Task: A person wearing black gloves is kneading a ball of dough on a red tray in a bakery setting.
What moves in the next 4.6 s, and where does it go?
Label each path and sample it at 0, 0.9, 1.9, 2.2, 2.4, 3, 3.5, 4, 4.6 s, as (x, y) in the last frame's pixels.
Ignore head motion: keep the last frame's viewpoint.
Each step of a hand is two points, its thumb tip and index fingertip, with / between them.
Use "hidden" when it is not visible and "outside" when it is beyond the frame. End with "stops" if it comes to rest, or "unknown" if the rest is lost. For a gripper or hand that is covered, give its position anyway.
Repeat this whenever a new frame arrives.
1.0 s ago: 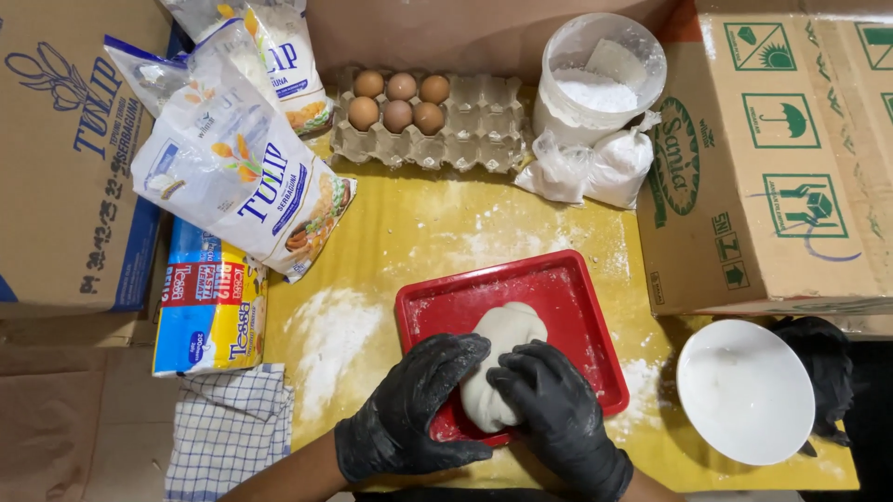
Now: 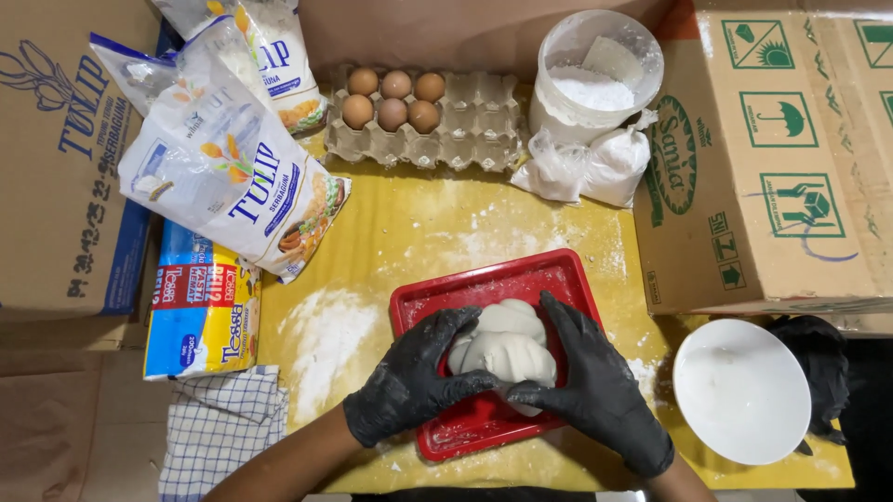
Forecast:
left hand: (490, 386)/(477, 311) (499, 393)/(500, 321) (475, 412)/(492, 309) (491, 381)/(486, 298) (493, 361)/(478, 288) (483, 384)/(484, 327) (493, 378)/(479, 317) (503, 372)/(494, 311) (495, 409)/(495, 304)
right hand: (508, 395)/(537, 297) (506, 394)/(496, 327) (521, 419)/(536, 305) (513, 408)/(534, 295) (506, 411)/(532, 299) (524, 384)/(523, 326) (522, 382)/(516, 334) (494, 381)/(499, 304) (506, 389)/(513, 300)

